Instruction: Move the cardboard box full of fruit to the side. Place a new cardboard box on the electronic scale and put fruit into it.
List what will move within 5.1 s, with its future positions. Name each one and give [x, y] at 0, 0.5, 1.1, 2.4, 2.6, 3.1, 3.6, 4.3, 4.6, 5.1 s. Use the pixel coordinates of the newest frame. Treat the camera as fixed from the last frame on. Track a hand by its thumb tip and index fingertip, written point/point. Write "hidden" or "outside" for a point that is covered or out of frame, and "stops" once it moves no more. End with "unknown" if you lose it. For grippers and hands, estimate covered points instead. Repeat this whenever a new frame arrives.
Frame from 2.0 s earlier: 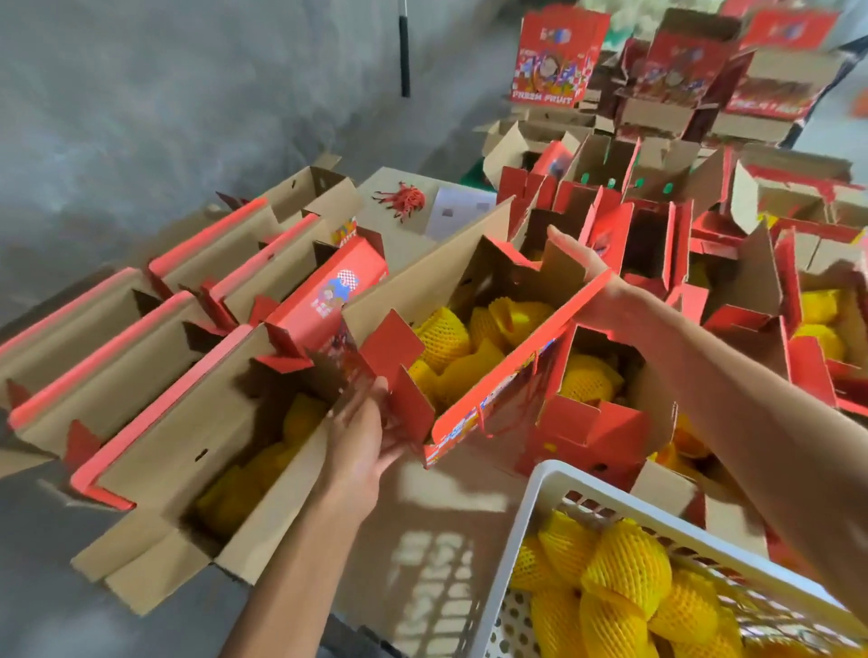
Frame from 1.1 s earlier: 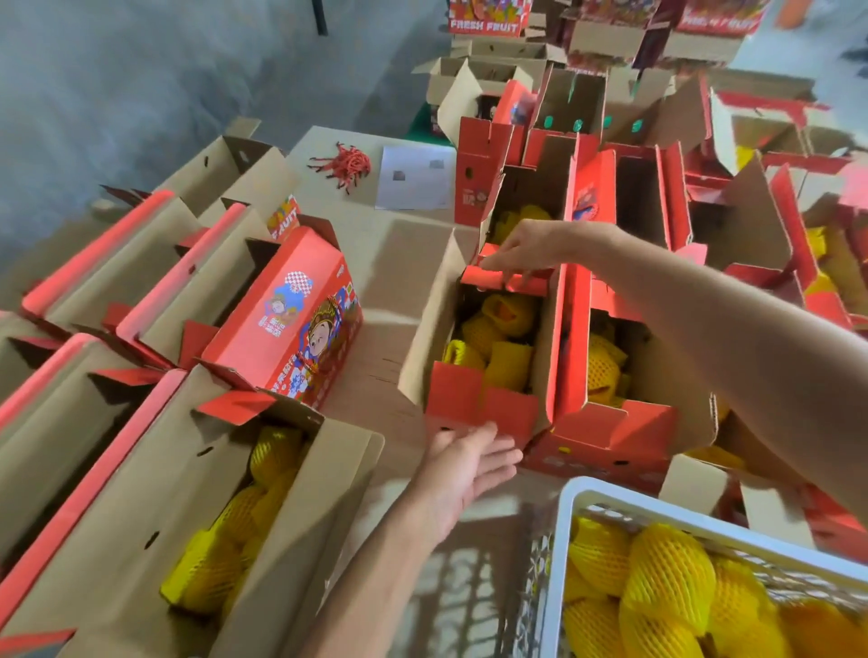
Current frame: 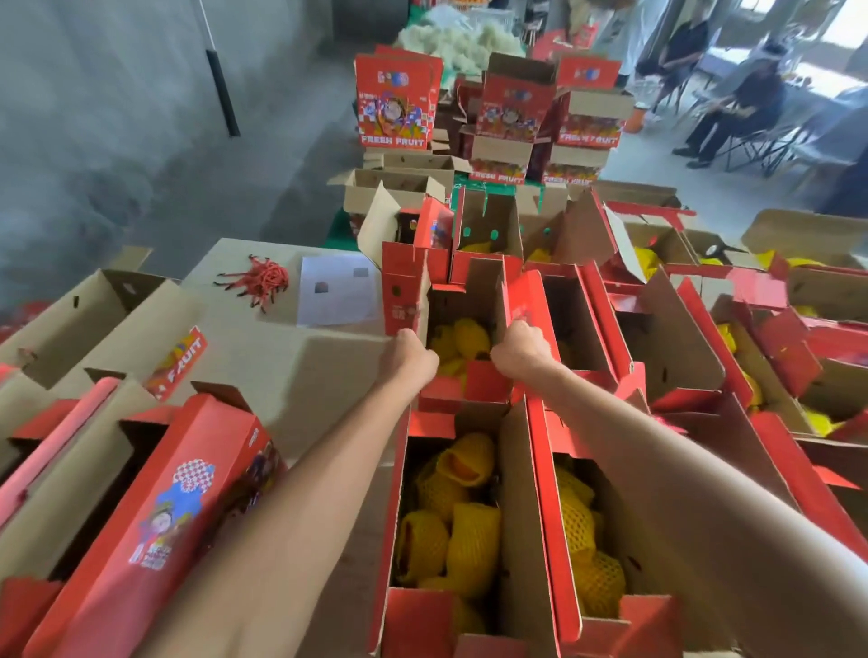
red cardboard fruit box: [465, 332] [473, 292] [740, 360] outside outside outside outside outside stops
left hand: [420, 356]/[411, 347] [381, 303]/[389, 291] [660, 381]/[567, 364] outside outside outside outside outside outside outside
right hand: [503, 349]/[508, 341] [566, 294]/[556, 313] outside outside outside outside outside outside outside outside

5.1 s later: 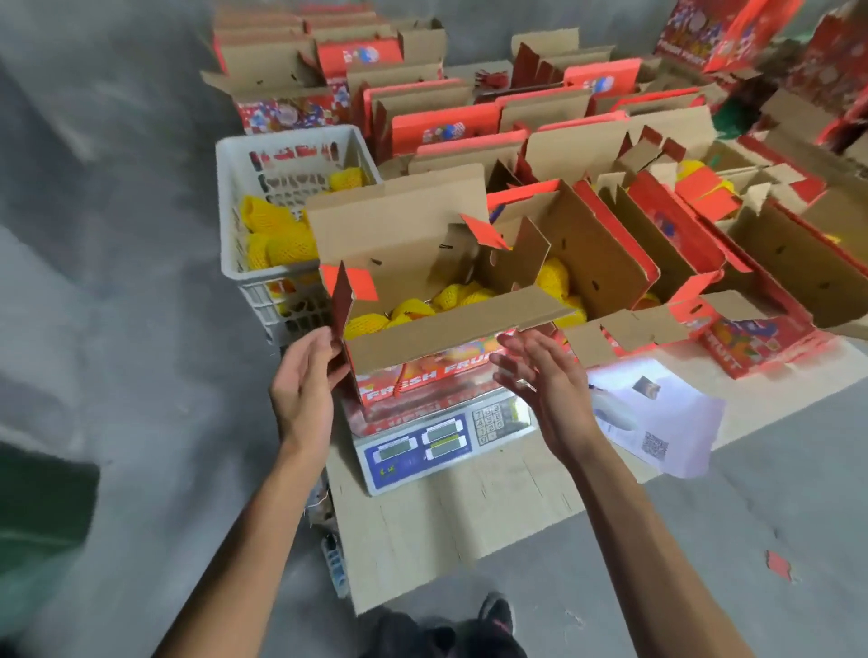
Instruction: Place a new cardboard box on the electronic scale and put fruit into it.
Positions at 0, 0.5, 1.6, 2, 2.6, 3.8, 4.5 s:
fruit in yellow foam net: hidden hidden hidden [306, 247] [291, 222] [379, 203] [424, 237]
fruit in yellow foam net: hidden hidden hidden [333, 230] [326, 219] [441, 218] [476, 229]
left hand: [323, 341]/[328, 331] [334, 386]/[339, 378] [284, 215]/[276, 205] [317, 260]/[305, 229] [306, 229]/[278, 205] [394, 184]/[384, 192] [449, 205]/[413, 231]
right hand: [528, 343]/[517, 339] [525, 341]/[520, 337] [310, 153]/[313, 165] [328, 220]/[324, 209] [320, 234]/[319, 213] [433, 161]/[417, 198] [464, 209]/[471, 202]

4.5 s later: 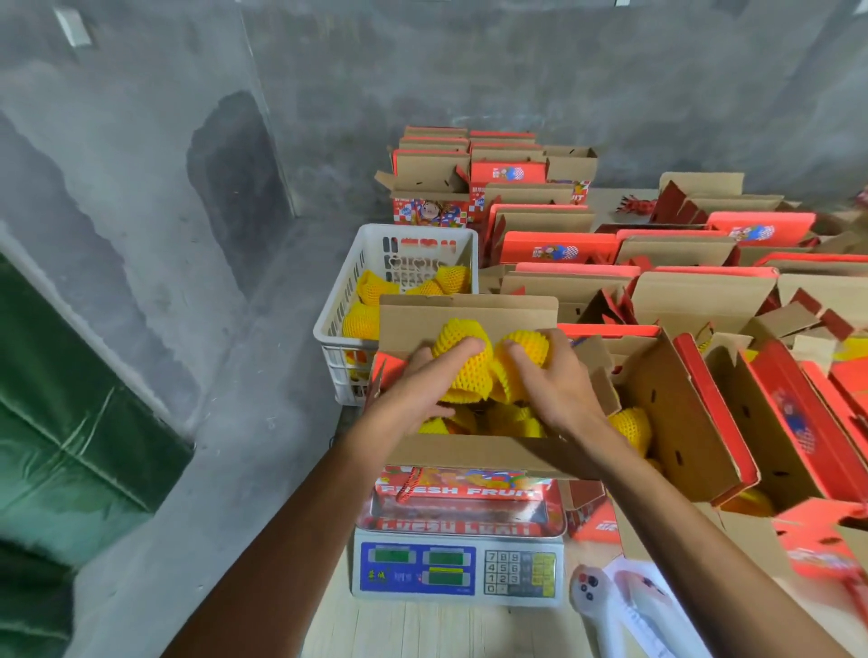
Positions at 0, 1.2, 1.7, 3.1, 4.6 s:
fruit in yellow foam net: [462, 358] [406, 356] [441, 371] [410, 414] [413, 422]
fruit in yellow foam net: [519, 364] [524, 381] [506, 385] [478, 401] [483, 409]
left hand: [487, 338]/[461, 347] [434, 362]/[405, 340] [462, 403]/[432, 347] [419, 389]/[422, 393] [357, 294]/[363, 290]
right hand: [508, 343]/[526, 335] [513, 359]/[531, 349] [486, 372]/[516, 350] [478, 426]/[462, 375] [395, 283]/[396, 278]

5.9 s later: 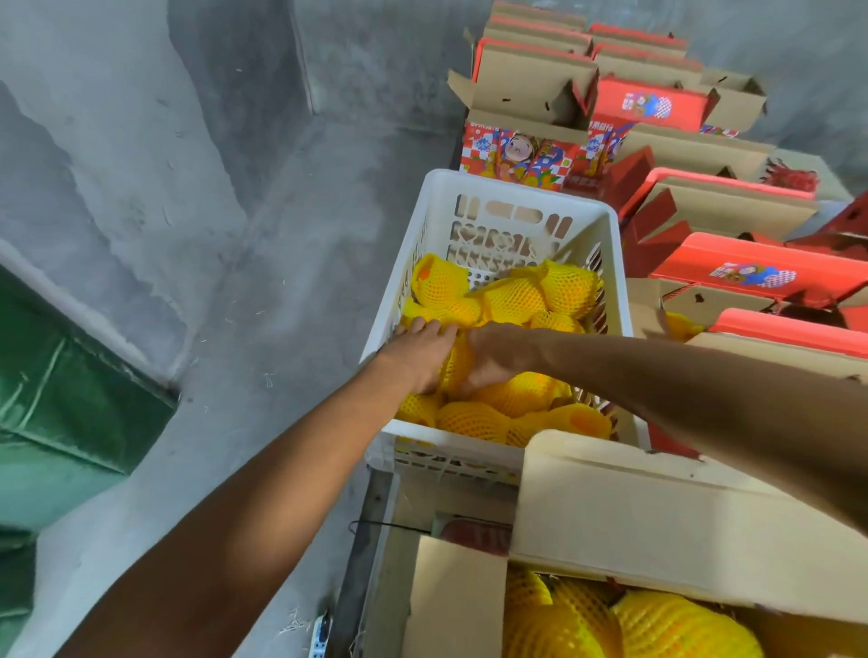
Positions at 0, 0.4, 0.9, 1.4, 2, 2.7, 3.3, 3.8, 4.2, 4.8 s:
fruit in yellow foam net: [437, 361] [440, 343] [549, 487] outside outside outside outside [600, 636] stops
fruit in yellow foam net: [475, 366] [507, 351] [681, 464] outside outside outside outside outside outside outside
left hand: [427, 376]/[449, 327] [457, 386]/[468, 313] [665, 560]/[580, 358] outside unknown
right hand: [463, 386]/[477, 366] [478, 357]/[518, 337] [823, 460]/[714, 393] unknown

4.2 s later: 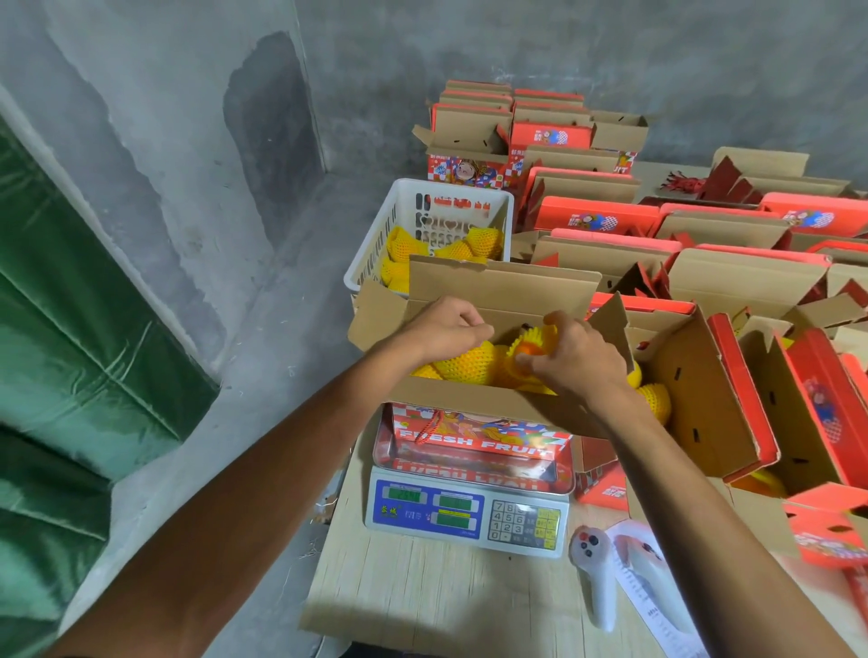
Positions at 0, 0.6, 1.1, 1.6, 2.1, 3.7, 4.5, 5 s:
fruit in yellow foam net: [532, 355] [495, 367] [493, 372] [493, 372] [493, 372] [493, 372] [493, 372] [499, 377]
fruit in yellow foam net: hidden hidden hidden hidden hidden [461, 271] [480, 184] [541, 287]
left hand: [490, 328]/[484, 337] [476, 292]/[483, 334] [483, 320]/[484, 333] [461, 292]/[468, 301] [401, 224]/[408, 231] [402, 269]/[404, 275] [397, 219]/[406, 221] [516, 355]/[458, 339]
right hand: [513, 354]/[546, 322] [464, 339]/[502, 366] [490, 326]/[498, 336] [480, 293]/[477, 310] [456, 225]/[457, 236] [444, 256]/[453, 271] [477, 148]/[460, 184] [524, 257]/[522, 283]

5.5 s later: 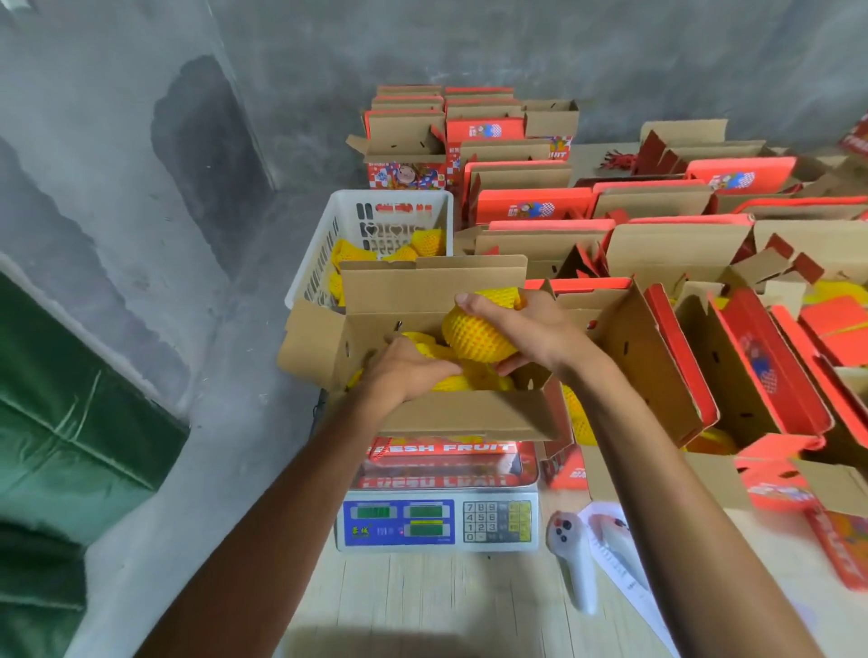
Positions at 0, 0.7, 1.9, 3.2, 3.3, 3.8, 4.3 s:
fruit in yellow foam net: [422, 345] [422, 345] hidden [404, 360] [403, 346] [417, 304] [440, 320]
fruit in yellow foam net: [441, 373] [362, 343] [362, 356] [333, 350] [330, 348] [345, 341] [384, 338]
fruit in yellow foam net: [484, 326] [460, 347] [440, 373] stops
left hand: [463, 365]/[413, 348] [390, 343]/[329, 328] [376, 348]/[320, 337] [351, 349]/[297, 335] [345, 346]/[292, 333] [358, 339]/[307, 324] [399, 318]/[362, 329]
right hand: [459, 293]/[471, 312] [445, 353]/[458, 319] [416, 349]/[400, 338] [384, 348]/[413, 339] [374, 332]/[419, 336] [418, 275]/[431, 310] [443, 285]/[453, 321]

